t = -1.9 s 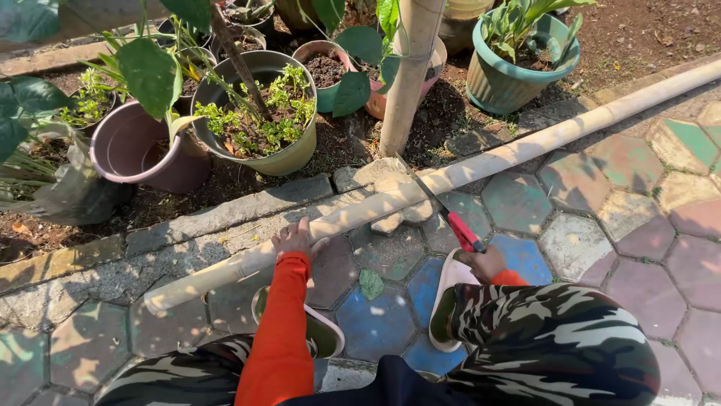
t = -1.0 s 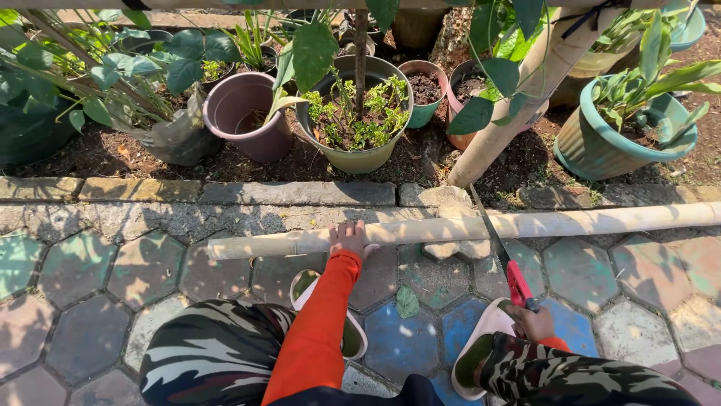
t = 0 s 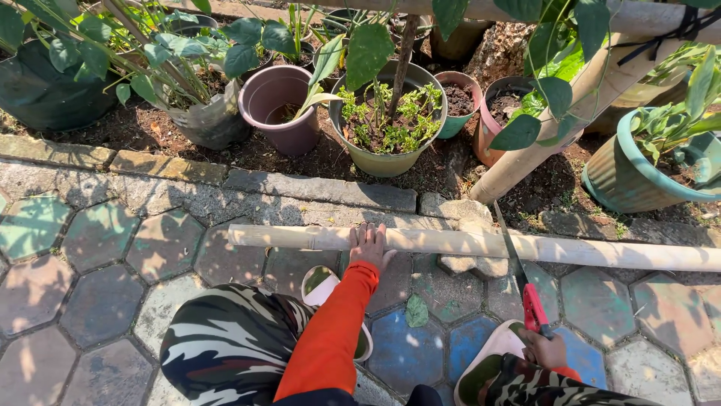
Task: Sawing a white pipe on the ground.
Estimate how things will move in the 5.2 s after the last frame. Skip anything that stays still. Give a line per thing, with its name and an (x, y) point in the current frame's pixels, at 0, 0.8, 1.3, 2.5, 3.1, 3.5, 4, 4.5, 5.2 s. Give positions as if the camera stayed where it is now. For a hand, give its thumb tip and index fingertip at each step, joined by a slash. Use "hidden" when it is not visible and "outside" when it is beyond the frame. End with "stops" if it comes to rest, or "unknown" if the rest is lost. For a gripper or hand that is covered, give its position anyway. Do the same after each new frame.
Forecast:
long white bamboo-like pipe: (479, 245) (498, 247) (474, 242) (509, 251) (506, 244) (500, 245) (501, 243) (498, 241) (475, 243)
red-handled hand saw: (525, 285) (525, 288) (525, 285) (588, 294) (479, 277) (476, 286) (465, 284) (477, 302) (479, 300)
left hand: (396, 251)/(381, 226) (395, 253)/(381, 227) (394, 251)/(380, 225) (412, 259)/(391, 238) (425, 251)/(403, 231) (443, 245)/(419, 231) (443, 245)/(418, 239) (442, 239)/(416, 237) (433, 247)/(422, 230)
right hand: (521, 328)/(528, 340) (523, 334)/(526, 340) (521, 328)/(529, 337) (617, 335)/(621, 350) (469, 319)/(475, 331) (470, 332)/(474, 344) (461, 326)/(471, 326) (468, 350)/(476, 358) (475, 401)/(480, 357)

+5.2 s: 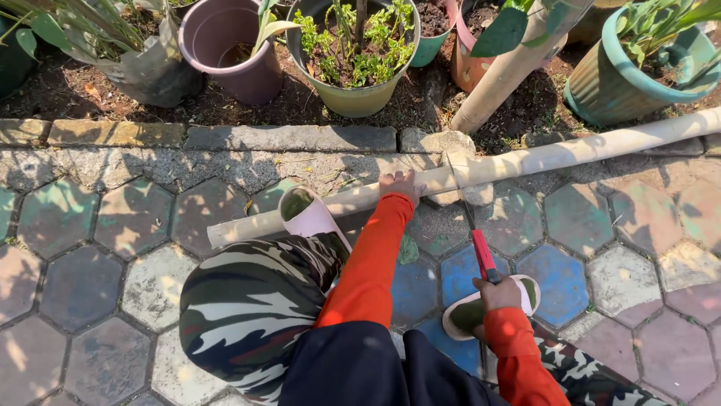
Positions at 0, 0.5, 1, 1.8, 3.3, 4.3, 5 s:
long white bamboo-like pipe: (467, 174) (491, 170) (479, 171) (509, 165) (530, 170) (530, 160) (555, 169)
red-handled hand saw: (475, 230) (482, 245) (471, 235) (472, 216) (504, 220) (494, 217) (474, 227)
left hand: (425, 183)/(411, 167) (419, 182)/(399, 181) (415, 184)/(395, 183) (387, 203)/(370, 180) (331, 184)/(327, 163) (345, 194)/(335, 169) (373, 208)/(370, 184)
right hand: (478, 323)/(480, 283) (480, 300)/(491, 296) (472, 279)/(482, 275) (461, 259)/(469, 264) (477, 256)/(477, 265) (473, 259)/(480, 267) (465, 270)/(470, 282)

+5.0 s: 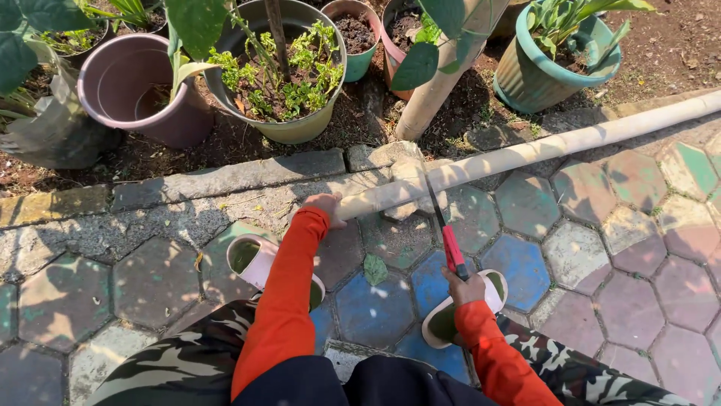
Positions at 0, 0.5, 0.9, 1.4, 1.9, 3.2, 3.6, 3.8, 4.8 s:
long white bamboo-like pipe: (507, 158) (523, 153) (535, 147) (501, 153) (493, 158) (486, 161) (486, 159) (496, 160) (494, 163)
red-handled hand saw: (444, 226) (429, 234) (428, 229) (428, 237) (430, 241) (407, 194) (423, 256) (443, 260) (427, 204)
left hand: (343, 226)/(336, 201) (339, 227)/(328, 200) (376, 188)/(354, 187) (374, 177)/(352, 184) (366, 181)/(358, 186) (367, 176)/(358, 193) (368, 176)/(360, 199) (370, 174)/(361, 195) (377, 193)/(376, 195)
right hand: (444, 269)/(451, 279) (434, 276)/(440, 282) (434, 273)/(441, 272) (432, 279)/(441, 286) (434, 286)/(444, 292) (413, 239)/(422, 242) (425, 290)/(436, 289) (444, 302)/(454, 305) (429, 249)/(437, 252)

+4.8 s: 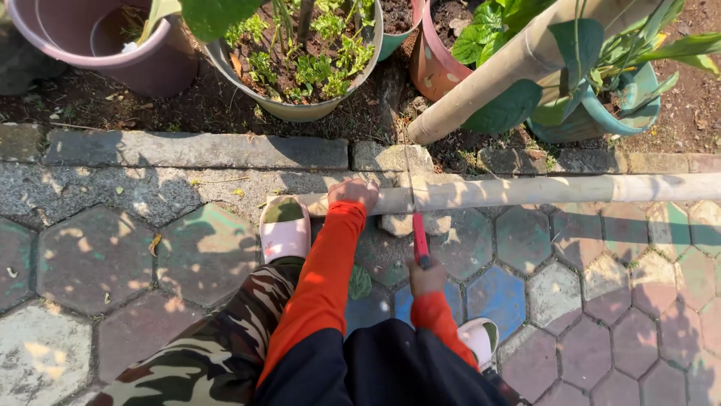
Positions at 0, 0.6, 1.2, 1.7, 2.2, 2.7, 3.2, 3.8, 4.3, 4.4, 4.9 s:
long white bamboo-like pipe: (496, 192) (499, 197) (493, 197) (509, 194) (594, 186) (586, 185) (545, 179) (533, 181) (521, 180) (519, 176) (511, 176)
red-handled hand saw: (417, 214) (416, 204) (424, 246) (420, 250) (412, 262) (404, 226) (406, 215) (410, 231) (414, 229) (412, 216) (412, 208)
left hand: (369, 195)/(366, 195) (374, 181)/(363, 199) (365, 206)/(372, 192) (375, 184)/(361, 198) (370, 179)/(354, 188) (368, 180)/(351, 189) (359, 170)/(344, 177) (364, 170)/(346, 184) (365, 165)/(354, 180) (368, 161)/(357, 176) (371, 171)/(358, 187)
right hand: (409, 261)/(415, 266) (411, 251)/(416, 256) (416, 290)/(424, 284) (415, 294)/(423, 296) (415, 308)/(419, 310) (410, 276)/(411, 276) (408, 268)/(408, 264) (408, 279)/(412, 279) (409, 280)/(417, 278) (408, 266)/(416, 273) (409, 259)/(420, 264)

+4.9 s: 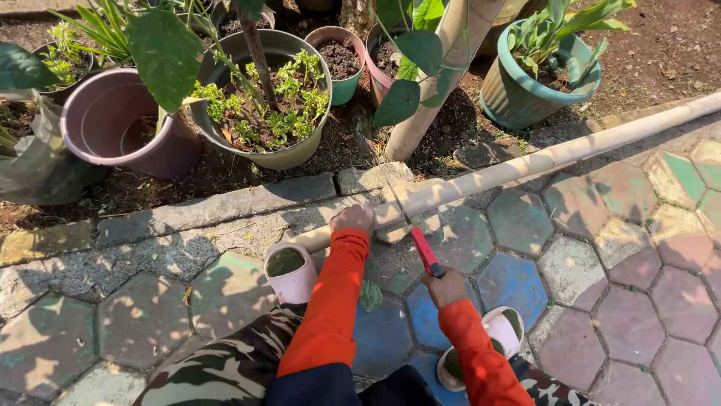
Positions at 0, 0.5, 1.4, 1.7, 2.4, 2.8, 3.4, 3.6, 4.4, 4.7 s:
long white bamboo-like pipe: (496, 176) (507, 187) (505, 179) (506, 175) (491, 180) (496, 190) (485, 193) (483, 189) (483, 188) (492, 194)
red-handled hand saw: (413, 228) (418, 234) (418, 233) (435, 249) (418, 221) (421, 243) (421, 242) (416, 240) (421, 254) (408, 217)
left hand: (367, 203)/(360, 221) (371, 196)/(361, 213) (370, 205)/(358, 213) (366, 202)/(357, 212) (350, 225)/(346, 221) (364, 216)/(358, 221) (365, 202)/(358, 215) stops
right hand: (422, 276)/(434, 279) (424, 284)/(435, 287) (426, 274)/(437, 274) (445, 297)/(455, 302) (426, 269)/(434, 273) (428, 288)/(437, 292) (426, 290)/(434, 289) (422, 285)/(431, 285) (427, 296)/(434, 297) (417, 265)/(424, 263)

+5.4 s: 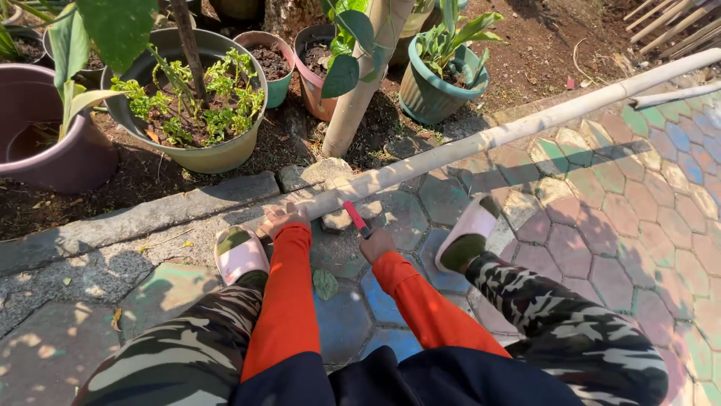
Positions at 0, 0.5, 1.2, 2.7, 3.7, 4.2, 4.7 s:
long white bamboo-like pipe: (479, 142) (438, 161) (412, 165) (400, 178) stops
red-handled hand saw: (349, 208) (345, 205) (343, 203) (360, 240) (337, 202) stops
left hand: (305, 206)/(288, 202) (300, 214)/(282, 206) (295, 206)/(289, 217) (293, 203)/(283, 223) stops
right hand: (368, 241)/(369, 239) (363, 240)/(367, 240) (355, 248)/(365, 249) (370, 284)/(374, 285) (347, 250)/(352, 250) (345, 247)/(351, 247) (342, 243)/(350, 243)

